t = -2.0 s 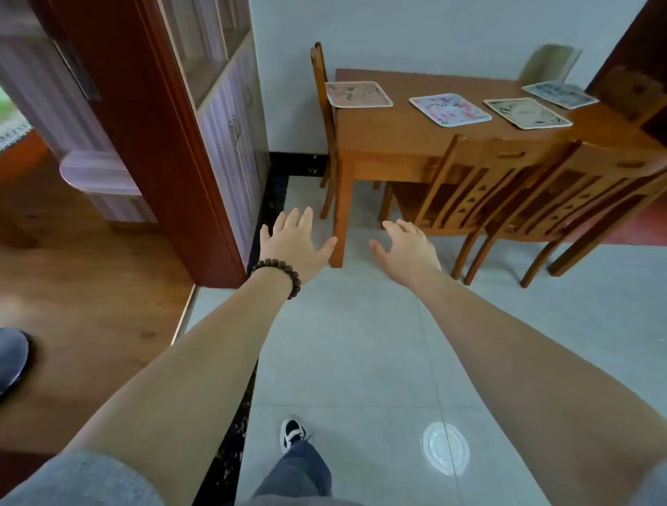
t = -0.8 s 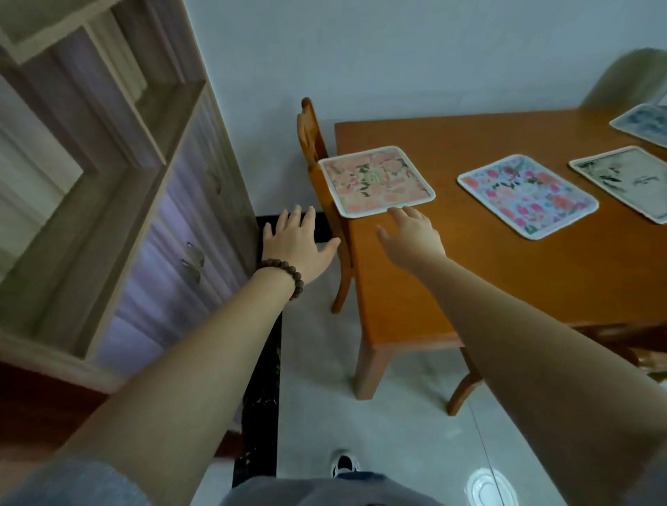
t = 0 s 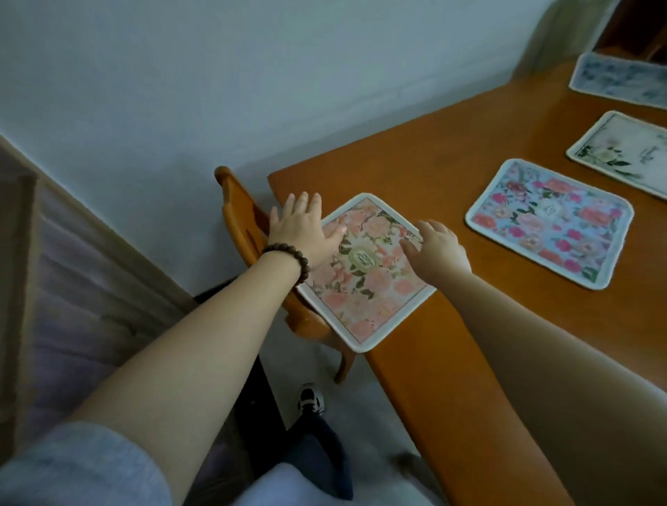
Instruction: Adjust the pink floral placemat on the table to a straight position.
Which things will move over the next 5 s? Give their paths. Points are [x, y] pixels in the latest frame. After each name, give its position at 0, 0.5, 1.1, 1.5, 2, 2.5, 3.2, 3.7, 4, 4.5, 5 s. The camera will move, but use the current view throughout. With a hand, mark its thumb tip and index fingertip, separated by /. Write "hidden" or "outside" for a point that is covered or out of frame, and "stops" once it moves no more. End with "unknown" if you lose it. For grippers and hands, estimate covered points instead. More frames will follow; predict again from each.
pink floral placemat: [362, 261] [362, 261] [364, 260] [372, 242] [380, 223] [381, 221] [382, 226] [379, 224] [379, 221] [372, 213] [370, 227]
left hand: [343, 224]/[315, 191] [350, 199]/[336, 173] [349, 247]/[334, 211] [352, 242]/[336, 208] [344, 236]/[331, 208] [354, 205]/[353, 171] [362, 207]/[368, 177] [331, 205]/[328, 175] [319, 226]/[337, 189] [296, 227]/[332, 187] [296, 237]/[327, 203]
right hand: [402, 236]/[417, 220] [402, 213]/[424, 203] [392, 264]/[424, 254] [401, 235]/[425, 223] [409, 199]/[422, 188] [400, 222]/[433, 214] [373, 244]/[412, 254] [391, 235]/[433, 239] [343, 247]/[393, 256] [320, 240]/[382, 243] [318, 269]/[366, 253]

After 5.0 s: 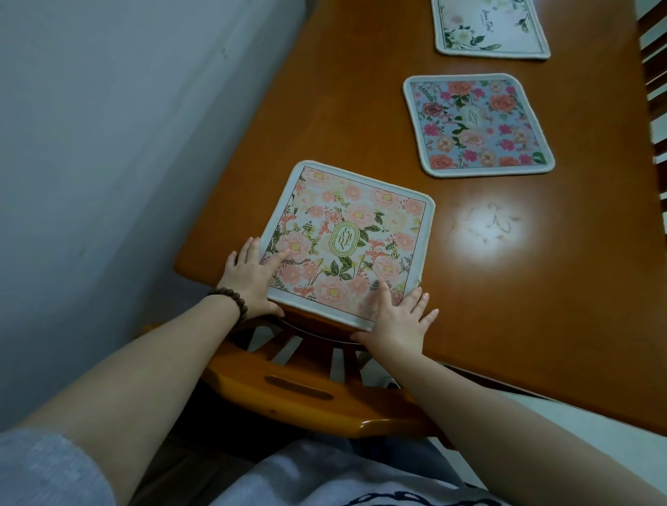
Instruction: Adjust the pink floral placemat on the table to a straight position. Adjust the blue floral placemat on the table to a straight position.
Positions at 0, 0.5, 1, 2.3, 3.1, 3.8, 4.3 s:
pink floral placemat: [345, 238] [345, 239] [350, 245] [416, 209] stops
left hand: [287, 314]/[285, 248] [307, 242]/[286, 184] [339, 225]/[320, 179] [393, 222]/[372, 185] [647, 248]/[621, 201] outside outside
right hand: [350, 330]/[383, 275] [376, 241]/[414, 208] [383, 219]/[409, 197] [469, 222]/[497, 204] outside outside outside

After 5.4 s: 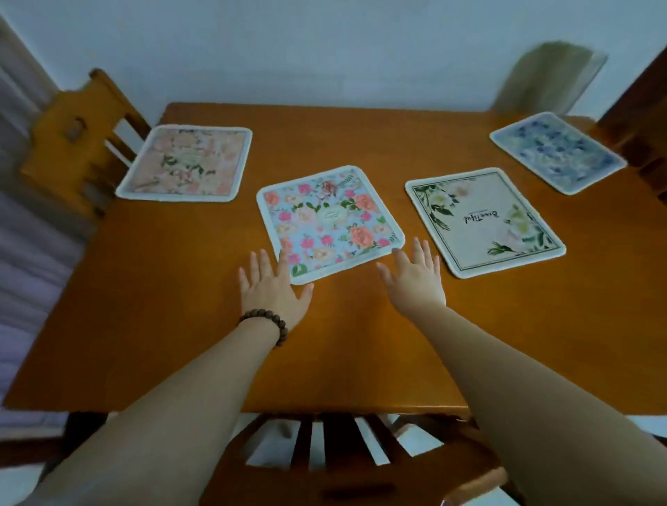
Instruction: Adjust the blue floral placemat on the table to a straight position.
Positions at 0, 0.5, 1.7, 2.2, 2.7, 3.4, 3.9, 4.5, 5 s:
light blue placemat with pink roses: [328, 217] [332, 215] [336, 255] [336, 278] [332, 259] [330, 260] [319, 298] [323, 301] [341, 321]
left hand: [311, 280]/[282, 243] [319, 268]/[285, 234] [325, 321]/[291, 274] [322, 350]/[286, 295] [284, 307]/[257, 268] [317, 294]/[284, 271] [290, 276]/[281, 269] [300, 260]/[280, 232] [319, 281]/[299, 252]
right hand: [380, 259]/[396, 246] [379, 236]/[391, 221] [363, 293]/[386, 269] [365, 315]/[386, 303] [364, 271]/[381, 253] [346, 243]/[353, 220] [349, 306]/[378, 292] [329, 251]/[344, 230] [351, 270]/[365, 245]

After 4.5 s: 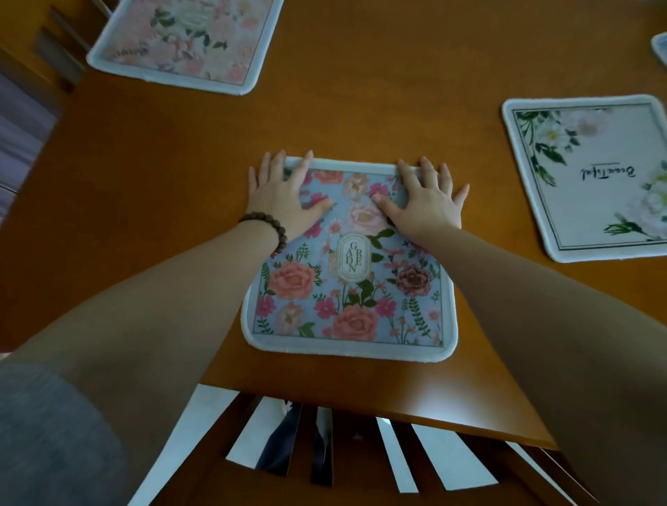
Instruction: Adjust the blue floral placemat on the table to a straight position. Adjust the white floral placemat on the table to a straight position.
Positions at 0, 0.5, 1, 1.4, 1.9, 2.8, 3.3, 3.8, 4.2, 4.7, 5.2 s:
light blue placemat with pink roses: [353, 257] [375, 288] [371, 297] stops
white floral placemat with 'Beautiful' lettering: [607, 172] [607, 172] [607, 172] [607, 172] [607, 172] [607, 172] [607, 172] [607, 172] [607, 172] [606, 173] [597, 181]
left hand: [332, 199]/[310, 153] [355, 235]/[333, 186] [341, 247]/[312, 198] [339, 277]/[317, 222] [336, 287]/[312, 234] [474, 345]/[456, 277] [622, 369]/[586, 288] outside outside [610, 201]/[566, 157] [611, 217]/[562, 178]
right hand: [375, 193]/[400, 163] [402, 225]/[427, 190] [411, 243]/[441, 206] [413, 287]/[445, 249] [410, 282]/[440, 244] [562, 371]/[598, 343] outside outside outside outside [666, 204]/outside

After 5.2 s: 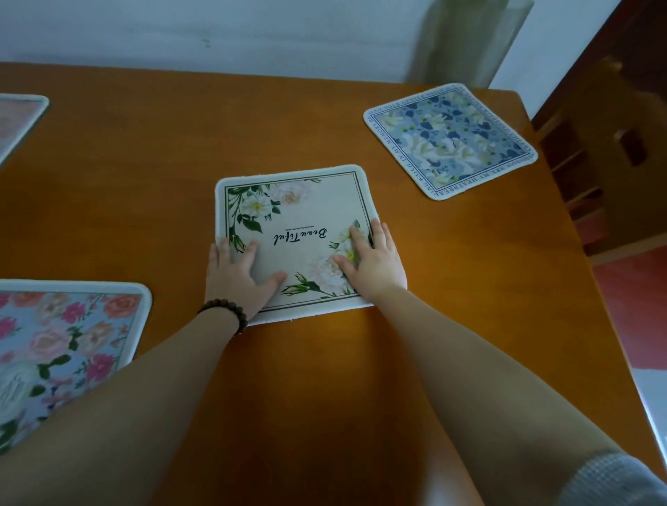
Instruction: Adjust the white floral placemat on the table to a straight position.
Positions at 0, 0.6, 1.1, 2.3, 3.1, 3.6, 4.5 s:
white floral placemat with 'Beautiful' lettering: [300, 236] [327, 320] [325, 380] [317, 362] [325, 373] [316, 385] [337, 379]
left hand: [284, 270]/[252, 238] [298, 372]/[273, 319] [273, 442]/[258, 372] [251, 390]/[219, 350] [297, 340]/[283, 288] [293, 350]/[279, 295] [275, 416]/[238, 393]
right hand: [336, 252]/[355, 223] [368, 358]/[393, 318] [363, 437]/[405, 385] [371, 358]/[383, 315] [373, 395]/[410, 360] [357, 357]/[370, 313] [385, 437]/[421, 393]

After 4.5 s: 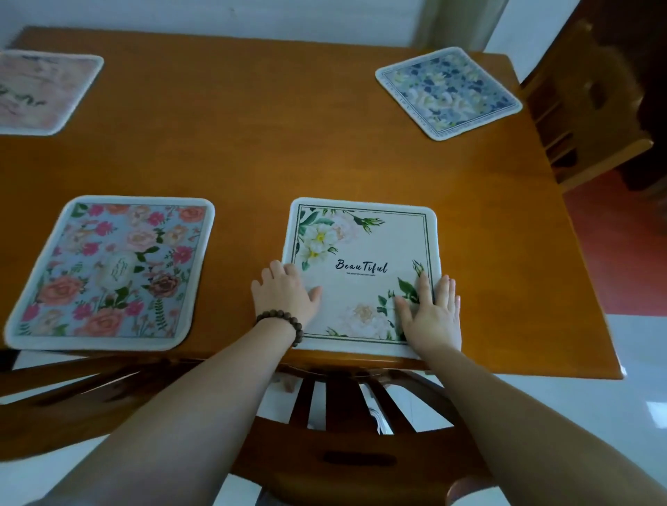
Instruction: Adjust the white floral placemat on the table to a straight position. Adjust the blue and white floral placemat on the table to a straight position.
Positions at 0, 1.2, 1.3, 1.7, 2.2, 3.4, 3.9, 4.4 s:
left hand: [318, 282]/[289, 271] [332, 372]/[301, 288] [327, 371]/[303, 291] [324, 368]/[301, 294] [329, 360]/[302, 289] [620, 281]/[596, 233] outside/[628, 199] [597, 154]/[561, 130]
right hand: [399, 295]/[425, 271] [372, 358]/[420, 293] [375, 367]/[414, 298] [379, 367]/[406, 299] [379, 357]/[415, 295] outside outside outside

